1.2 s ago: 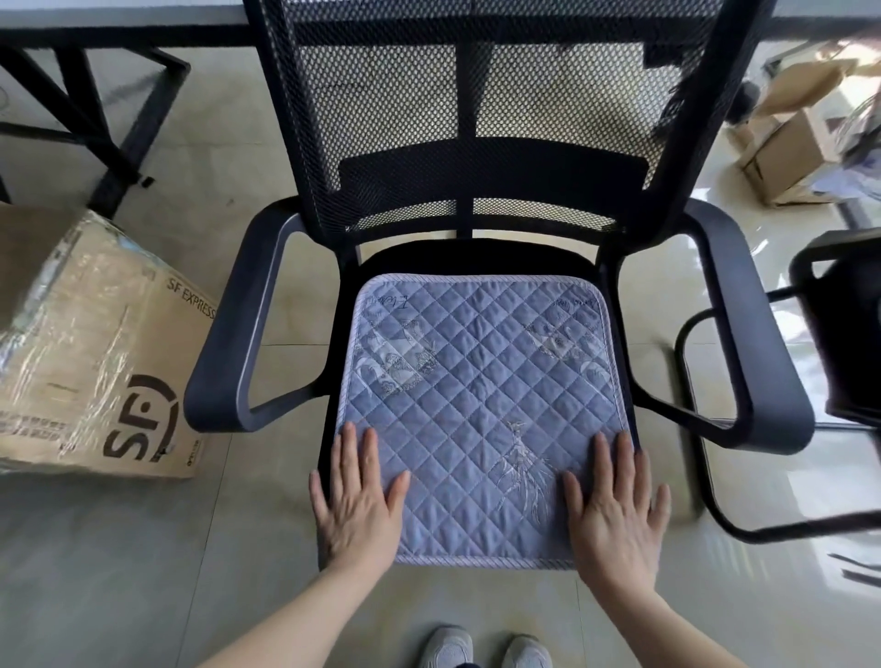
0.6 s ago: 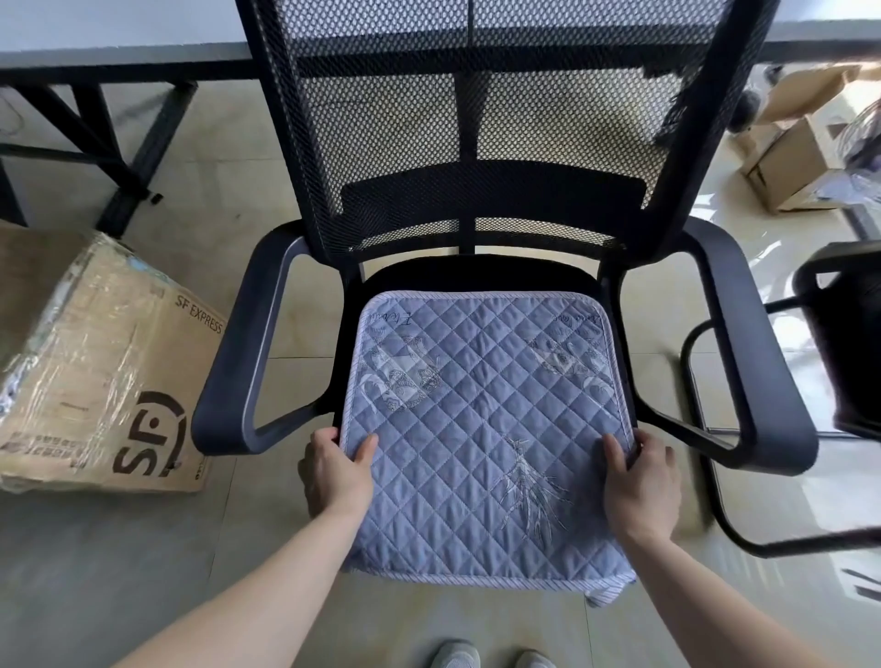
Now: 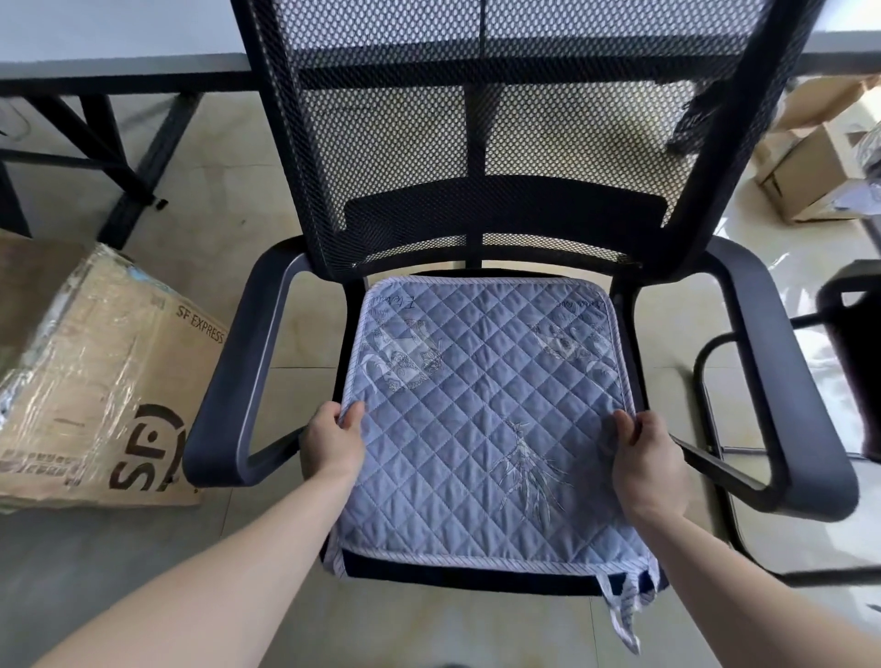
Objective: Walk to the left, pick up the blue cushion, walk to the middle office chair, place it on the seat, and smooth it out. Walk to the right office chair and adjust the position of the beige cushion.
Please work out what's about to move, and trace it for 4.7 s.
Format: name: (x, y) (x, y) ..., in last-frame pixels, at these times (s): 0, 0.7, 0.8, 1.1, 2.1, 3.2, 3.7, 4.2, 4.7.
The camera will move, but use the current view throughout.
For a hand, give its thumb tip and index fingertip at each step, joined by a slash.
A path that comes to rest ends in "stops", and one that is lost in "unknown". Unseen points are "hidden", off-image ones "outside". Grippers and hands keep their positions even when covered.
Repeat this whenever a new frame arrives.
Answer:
blue quilted cushion: (489, 417) (490, 415) (488, 416) (715, 378) stops
left hand: (354, 400)/(350, 431) (359, 404)/(343, 413) (361, 406)/(334, 400) (379, 381)/(335, 354) outside unknown
right hand: (626, 412)/(634, 437) (624, 411)/(640, 438) (623, 409)/(644, 433) (626, 390)/(654, 396) outside unknown

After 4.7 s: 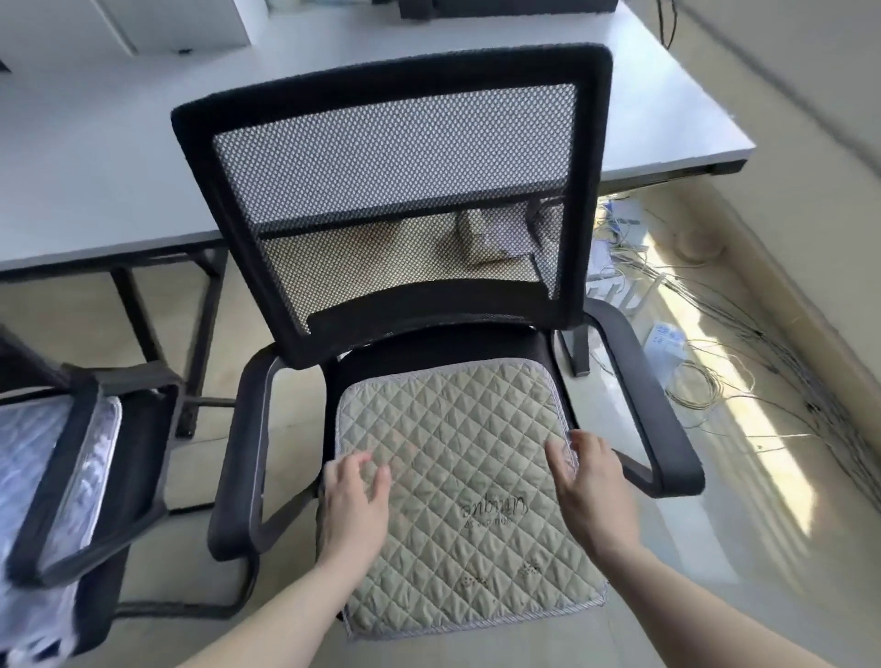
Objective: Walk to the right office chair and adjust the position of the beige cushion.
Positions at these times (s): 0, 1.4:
left hand: (384, 464)/(373, 454) (345, 474)/(338, 490)

